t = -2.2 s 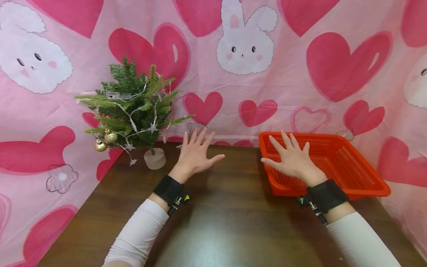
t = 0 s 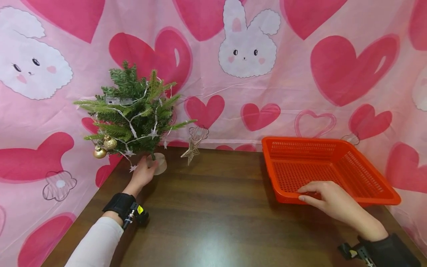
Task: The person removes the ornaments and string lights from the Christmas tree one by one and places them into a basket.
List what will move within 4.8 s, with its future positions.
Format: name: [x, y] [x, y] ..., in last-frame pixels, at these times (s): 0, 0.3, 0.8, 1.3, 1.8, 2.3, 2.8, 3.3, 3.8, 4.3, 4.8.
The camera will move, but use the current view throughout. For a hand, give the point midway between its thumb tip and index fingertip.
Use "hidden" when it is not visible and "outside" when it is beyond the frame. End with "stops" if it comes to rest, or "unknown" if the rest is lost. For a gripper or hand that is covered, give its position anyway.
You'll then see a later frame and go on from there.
small Christmas tree: [134, 118] [134, 118] [134, 118] [143, 118] [145, 119] [153, 118] [162, 118] [173, 118] [181, 117] [186, 116] [190, 117]
gold star ornament: [191, 151] [191, 151] [192, 150] [195, 154] [199, 153] [205, 153] [208, 154] [218, 156] [228, 157] [228, 157] [232, 158]
textured gold ball ornament: [110, 143] [110, 143] [109, 143] [117, 143] [117, 144] [125, 144] [134, 143] [144, 141] [152, 141] [157, 140] [161, 140]
left hand: [150, 159] [149, 160] [150, 161] [156, 160] [156, 161] [163, 161] [171, 160] [179, 160] [186, 160] [190, 159] [194, 159]
right hand: [300, 200] [300, 200] [297, 195] [297, 195] [287, 186] stops

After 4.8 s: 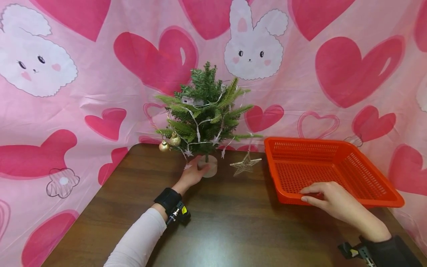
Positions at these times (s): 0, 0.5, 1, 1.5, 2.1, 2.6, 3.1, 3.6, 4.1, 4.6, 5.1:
right hand: [302, 201] [294, 186] [271, 162] [254, 150] [247, 153] [247, 155] [249, 155] [250, 153] [250, 148] [252, 143] [253, 142]

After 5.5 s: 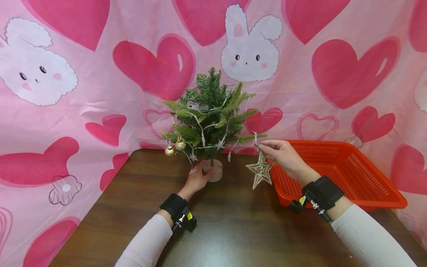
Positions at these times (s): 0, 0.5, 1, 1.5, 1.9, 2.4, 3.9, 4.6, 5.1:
gold star ornament: [261, 171] [261, 170] [264, 170] [262, 166] [264, 164] [271, 161] [291, 157] [312, 159] [316, 167]
right hand: [258, 145] [259, 143] [262, 143] [266, 139] [270, 136] [276, 131] [299, 129] [317, 132] [322, 142]

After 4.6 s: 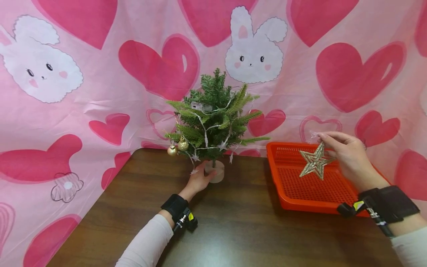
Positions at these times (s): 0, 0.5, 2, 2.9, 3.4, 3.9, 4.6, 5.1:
gold star ornament: [316, 162] [317, 170] [309, 191] [302, 192] [294, 192] stops
textured gold ball ornament: [183, 145] [183, 145] [183, 145] [183, 145] [183, 145] [183, 145] [184, 146] [192, 148]
right hand: [321, 135] [326, 145] [310, 173] [306, 180] [303, 183] [303, 183] [295, 177] [284, 174]

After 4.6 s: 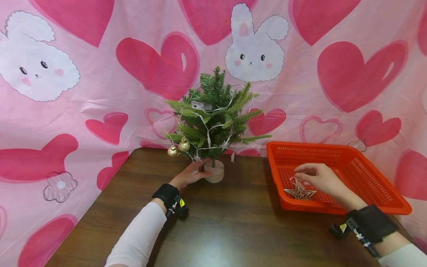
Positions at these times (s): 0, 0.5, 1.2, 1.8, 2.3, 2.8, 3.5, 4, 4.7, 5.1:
textured gold ball ornament: [183, 146] [193, 148] [202, 152] [210, 152] [216, 152] [216, 152] [217, 153] [218, 153] [219, 150] [220, 148]
right hand: [296, 175] [286, 172] [256, 172] [235, 167] [228, 156] [220, 150] [216, 151] [215, 152] [217, 149] [219, 147]

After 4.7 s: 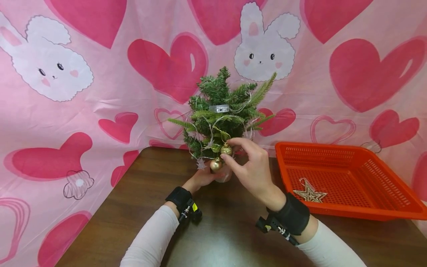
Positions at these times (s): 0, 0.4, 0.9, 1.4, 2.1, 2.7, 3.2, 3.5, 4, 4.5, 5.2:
textured gold ball ornament: [227, 151] [228, 148] [228, 147] [228, 144] [231, 138] [234, 141] [244, 145] [254, 145] [275, 150] [293, 154] [307, 167]
right hand: [225, 149] [227, 147] [227, 146] [226, 141] [231, 136] [234, 139] [244, 144] [254, 145] [274, 149] [293, 152] [308, 166]

